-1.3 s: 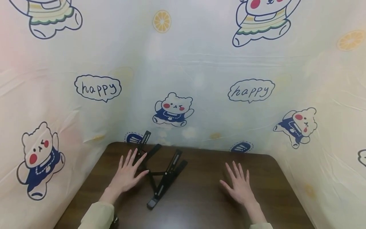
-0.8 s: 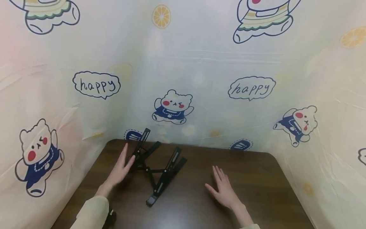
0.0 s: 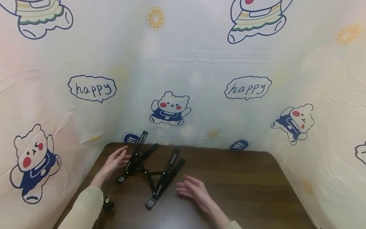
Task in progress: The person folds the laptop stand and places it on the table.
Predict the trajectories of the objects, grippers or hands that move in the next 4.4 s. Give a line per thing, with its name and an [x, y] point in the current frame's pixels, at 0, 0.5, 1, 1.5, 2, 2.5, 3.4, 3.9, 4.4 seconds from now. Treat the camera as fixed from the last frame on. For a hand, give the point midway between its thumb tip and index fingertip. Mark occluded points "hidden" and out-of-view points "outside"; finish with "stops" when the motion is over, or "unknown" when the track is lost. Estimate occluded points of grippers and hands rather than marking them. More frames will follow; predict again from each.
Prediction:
black folding laptop stand: [149, 172] [149, 172] [149, 172] [150, 174] [155, 176] [165, 174] [179, 176] [185, 175] [189, 175]
left hand: [120, 149] [124, 155] [126, 158] [129, 162] [133, 167] [142, 170] [154, 175] [160, 176] [164, 176]
right hand: [179, 179] [167, 180] [162, 180] [159, 182] [167, 183] [178, 179] [194, 175] [200, 174] [204, 173]

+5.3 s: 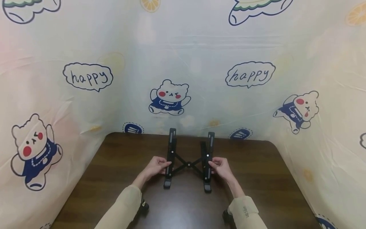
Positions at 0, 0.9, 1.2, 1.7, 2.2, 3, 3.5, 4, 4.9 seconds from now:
black folding laptop stand: [189, 164] [192, 161] [195, 159] [197, 158] stops
left hand: [165, 166] [172, 163] [176, 164] [182, 164] [186, 163] [191, 164] [191, 164] [190, 166] [187, 171]
right hand: [204, 164] [203, 164] [203, 163] [203, 163] [201, 162] [197, 160] [197, 160] unknown

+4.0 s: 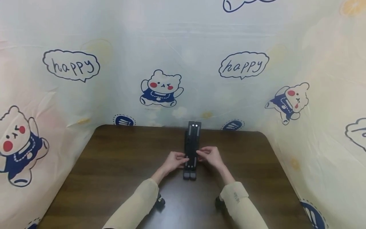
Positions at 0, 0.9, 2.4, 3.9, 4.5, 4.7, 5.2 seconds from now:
left hand: [183, 159] [180, 163] [175, 158] [172, 153] [162, 159] stops

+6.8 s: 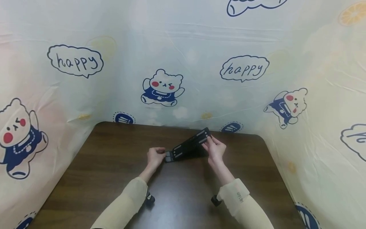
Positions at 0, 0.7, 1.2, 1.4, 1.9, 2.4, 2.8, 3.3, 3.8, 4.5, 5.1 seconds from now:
left hand: [160, 152] [161, 148] [162, 145] [162, 144] [164, 142] [164, 145] [165, 158] [168, 160] [169, 160] [170, 162] [171, 163]
right hand: [203, 136] [203, 140] [202, 142] [201, 143] [200, 145] [203, 147] [205, 155] [206, 162] [205, 164] [205, 166] [203, 169]

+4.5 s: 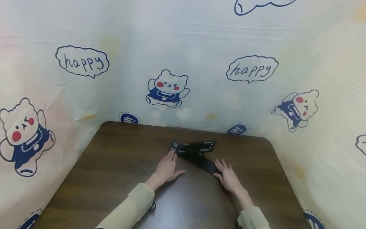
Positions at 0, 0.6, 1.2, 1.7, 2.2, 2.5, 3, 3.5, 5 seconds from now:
right hand: [209, 168] [208, 172] [205, 171] [204, 171] [202, 174] [201, 174] [198, 175] [196, 177] [187, 181]

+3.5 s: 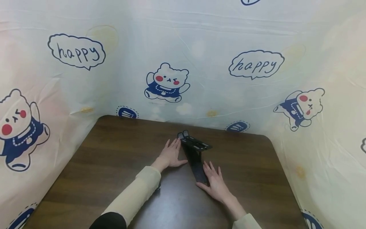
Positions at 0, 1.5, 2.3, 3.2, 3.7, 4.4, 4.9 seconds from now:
black folding laptop stand: [193, 153] [189, 156] stops
left hand: [179, 152] [179, 160] [178, 166] [174, 149] [183, 146] [185, 140] [186, 133]
right hand: [194, 174] [185, 178] [183, 178] [195, 155] [189, 148] [191, 141] [193, 136]

